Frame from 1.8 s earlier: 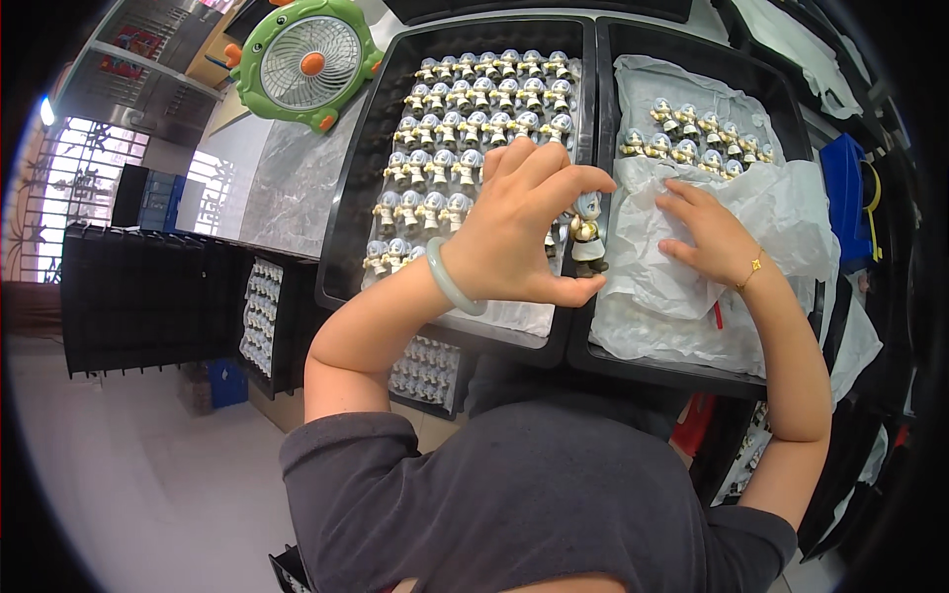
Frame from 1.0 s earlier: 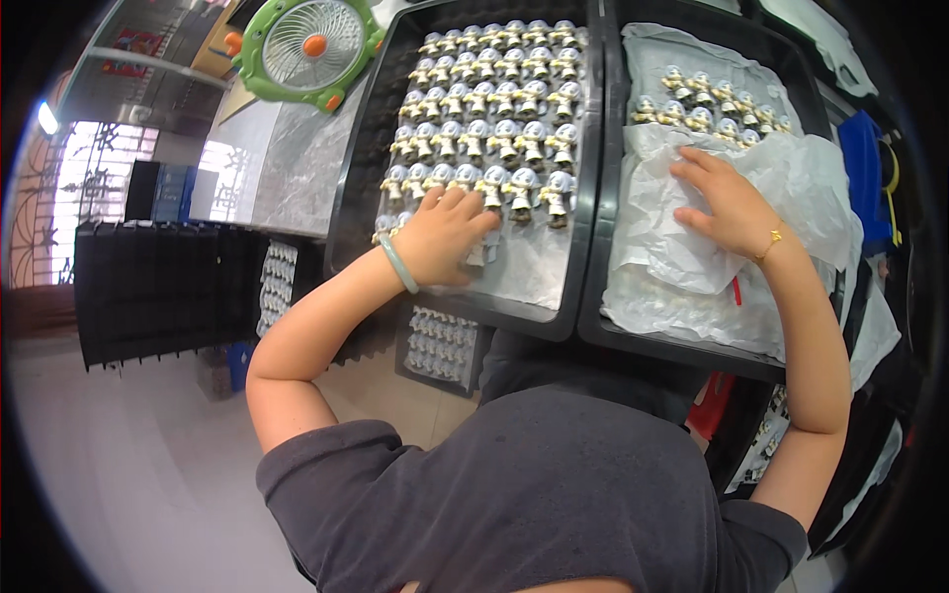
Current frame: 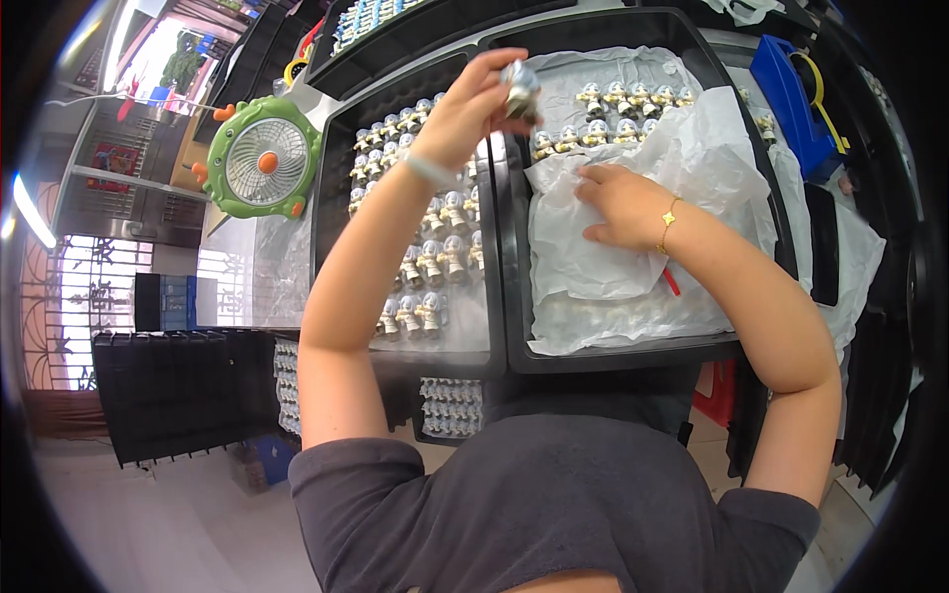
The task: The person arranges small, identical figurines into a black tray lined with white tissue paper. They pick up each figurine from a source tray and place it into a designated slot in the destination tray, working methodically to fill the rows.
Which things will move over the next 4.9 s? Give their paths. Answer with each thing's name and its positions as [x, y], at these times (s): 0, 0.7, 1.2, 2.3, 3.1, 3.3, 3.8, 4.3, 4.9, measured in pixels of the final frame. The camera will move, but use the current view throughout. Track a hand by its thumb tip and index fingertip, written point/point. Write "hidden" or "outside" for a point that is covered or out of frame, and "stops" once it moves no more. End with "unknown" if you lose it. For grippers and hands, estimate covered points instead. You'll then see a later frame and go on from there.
small blue-haired figurine: [520, 92] [473, 267] [490, 260] [454, 319] hidden hidden hidden hidden [452, 315]
small blue-haired figurine: [592, 101] [592, 101] [592, 101] [592, 101] [576, 91] [560, 89] [484, 166] [497, 239] [466, 238]
white tissue paper sheet: [641, 237] [640, 237] [642, 241] [642, 250] [627, 217] [624, 212] [628, 236] [646, 241] [646, 244]
left hand: [508, 90]/[521, 62] [496, 320]/[494, 209] [509, 287]/[501, 213] [453, 337]/[464, 282] [573, 95]/[570, 84] [548, 82]/[549, 67] [478, 217]/[478, 113] [507, 278]/[496, 197] [469, 256]/[449, 204]
right hand: [593, 234]/[585, 195] [600, 231]/[588, 189] [603, 230]/[587, 188] [603, 227]/[585, 187] [564, 229]/[558, 201] [559, 228]/[554, 202] [582, 234]/[568, 201] [603, 230]/[587, 188] [606, 224]/[590, 186]

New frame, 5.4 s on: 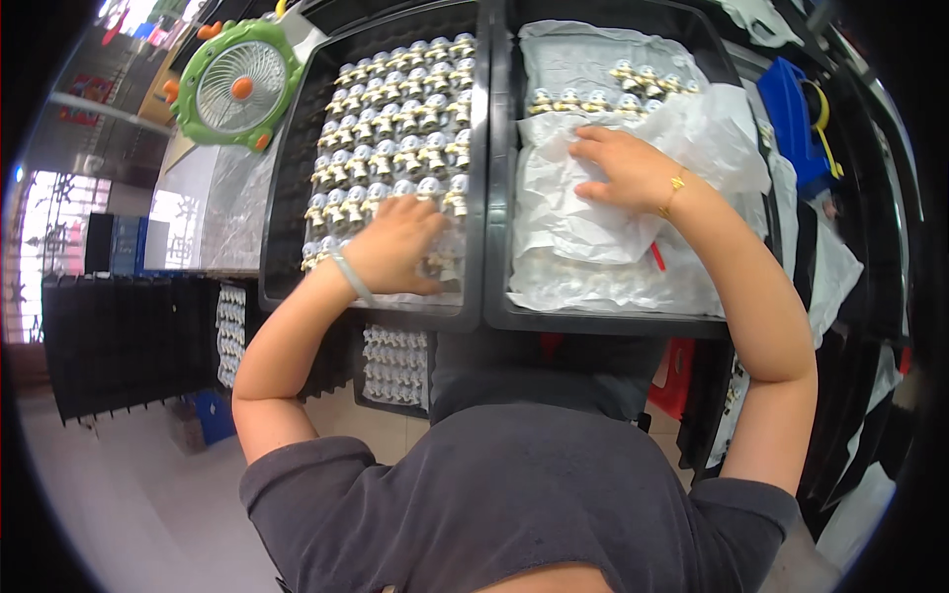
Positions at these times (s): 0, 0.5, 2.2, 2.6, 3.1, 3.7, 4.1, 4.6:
white tissue paper sheet: [630, 215] [635, 206] [532, 93] [322, 72] [379, 181] [392, 164] [429, 164] [428, 158]
red paintbrush: [657, 255] [657, 255] hidden hidden [435, 212] [430, 253] [394, 262] [394, 262]
black pen-like tool: hidden hidden outside [295, 69] [357, 212] [373, 236] [360, 251] [360, 251]
left hand: [430, 273]/[442, 226] [556, 111]/[562, 93] outside [236, 31]/[242, 23] [315, 78]/[314, 64] [391, 73]/[373, 52] [408, 106]/[396, 76] [402, 113]/[391, 81]
right hand: [585, 189]/[576, 151] [638, 52]/[648, 48] [560, 44]/outside [358, 73]/[357, 69] [368, 241]/[391, 218] [395, 266]/[399, 244] [459, 61]/[464, 54] [448, 35]/[454, 33]

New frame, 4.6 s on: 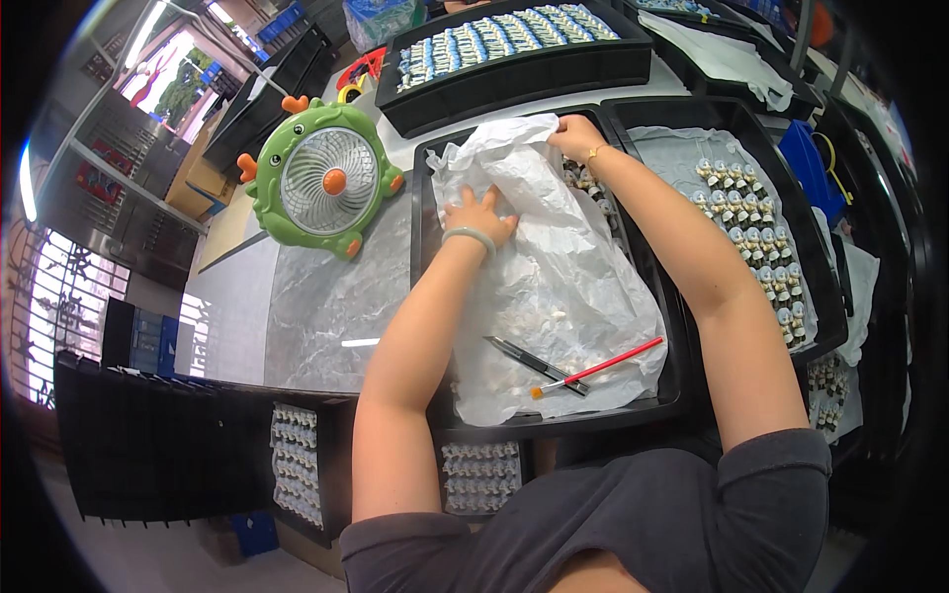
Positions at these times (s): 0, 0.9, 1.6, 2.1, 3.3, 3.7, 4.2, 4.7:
white tissue paper sheet: [541, 267] [536, 279] [542, 273] [534, 272] [544, 282] [546, 283] [545, 285] [547, 291]
left hand: [516, 221]/[493, 188] [512, 227]/[481, 200] [510, 218]/[481, 200] [490, 215]/[462, 204] [486, 176]/[455, 162] [489, 175]/[457, 167] stops
right hand: [548, 142]/[549, 139] [562, 216]/[554, 207] [605, 205]/[607, 207] [550, 181]/[561, 155] [556, 151]/[560, 141] [547, 154]/[562, 141] [541, 156]/[557, 141] [541, 295]/[492, 257]

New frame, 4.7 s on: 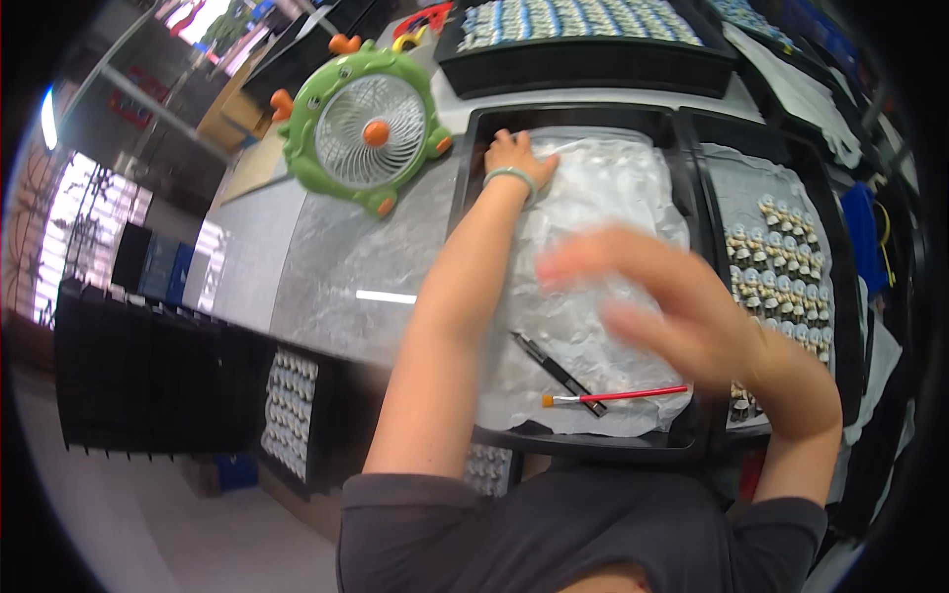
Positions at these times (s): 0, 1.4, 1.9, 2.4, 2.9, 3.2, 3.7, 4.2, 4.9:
white tissue paper sheet: [586, 289] [585, 276] [586, 276] [588, 278] [589, 278] [589, 277] [579, 277] [580, 272] [597, 271]

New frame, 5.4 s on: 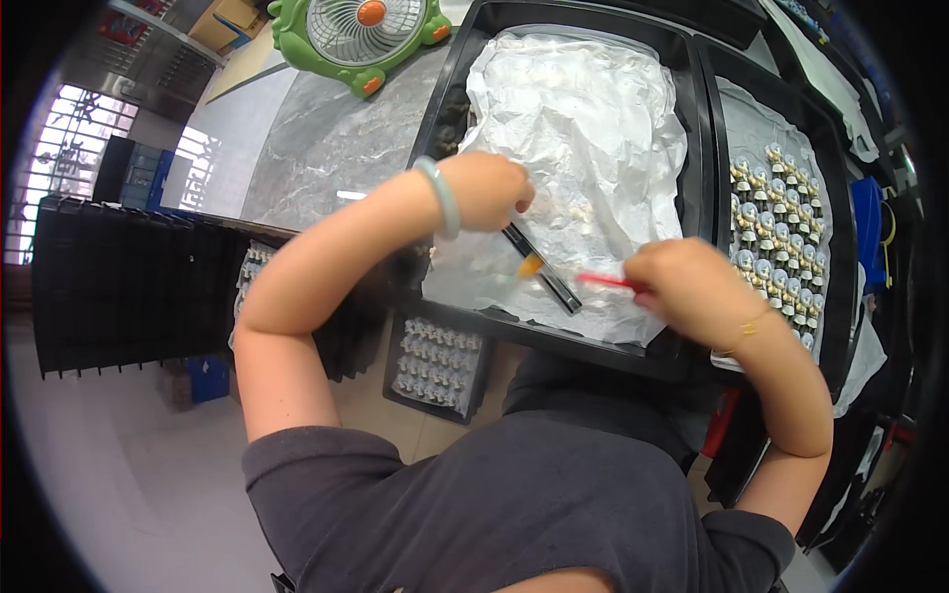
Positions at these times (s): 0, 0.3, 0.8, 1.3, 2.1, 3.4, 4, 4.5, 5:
white tissue paper sheet: [566, 185] [566, 185] [566, 185] [566, 185] [571, 158] [563, 170] [551, 145] stops
red paintbrush: [608, 280] [622, 159] [587, 196] [592, 202] [625, 222] [617, 218] stops
black pen-like tool: [540, 267] [543, 272] [523, 282] [541, 224] stops
left hand: [505, 220]/[518, 209] [505, 280]/[534, 247] [474, 275]/[496, 263] [506, 226]/[520, 207] [455, 288]/[461, 284] [504, 298]/[463, 293] [504, 346]/[495, 346] [538, 338]/[541, 329] [523, 414]/[521, 409]
right hand: [647, 290]/[647, 280] [631, 211]/[637, 184] [585, 203]/[582, 203] [611, 300]/[608, 280] [637, 296]/[633, 266] [626, 327]/[642, 323] [659, 367]/[672, 361] [703, 376]/[706, 355] [690, 407]/[686, 397]

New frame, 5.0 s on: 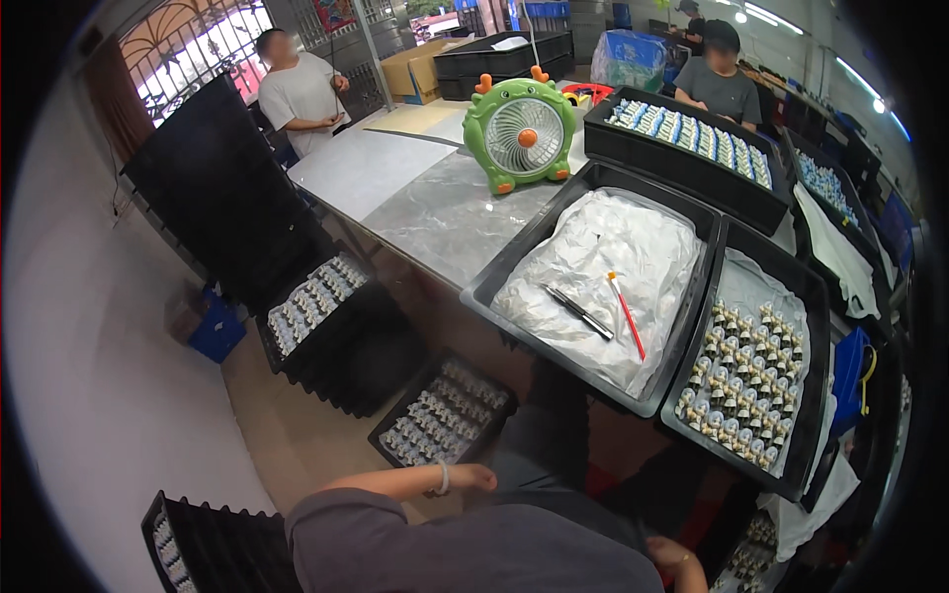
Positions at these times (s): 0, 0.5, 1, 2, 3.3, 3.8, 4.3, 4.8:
small blue-haired figurine: [768, 316] [768, 316] [768, 316] [768, 316] [761, 285] [722, 277] [704, 307] [697, 315]
left hand: [493, 489]/[491, 486] [565, 399]/[568, 392] [534, 442]/[531, 438] [727, 320]/[729, 314] [760, 290]/[768, 283] [707, 310]/[727, 254] [689, 331]/[726, 283] [688, 344]/[711, 289]
right hand: [648, 536]/[647, 530] [682, 472]/[689, 465] [635, 531]/[636, 531] [795, 466]/[793, 459] [778, 439]/[780, 436] stops

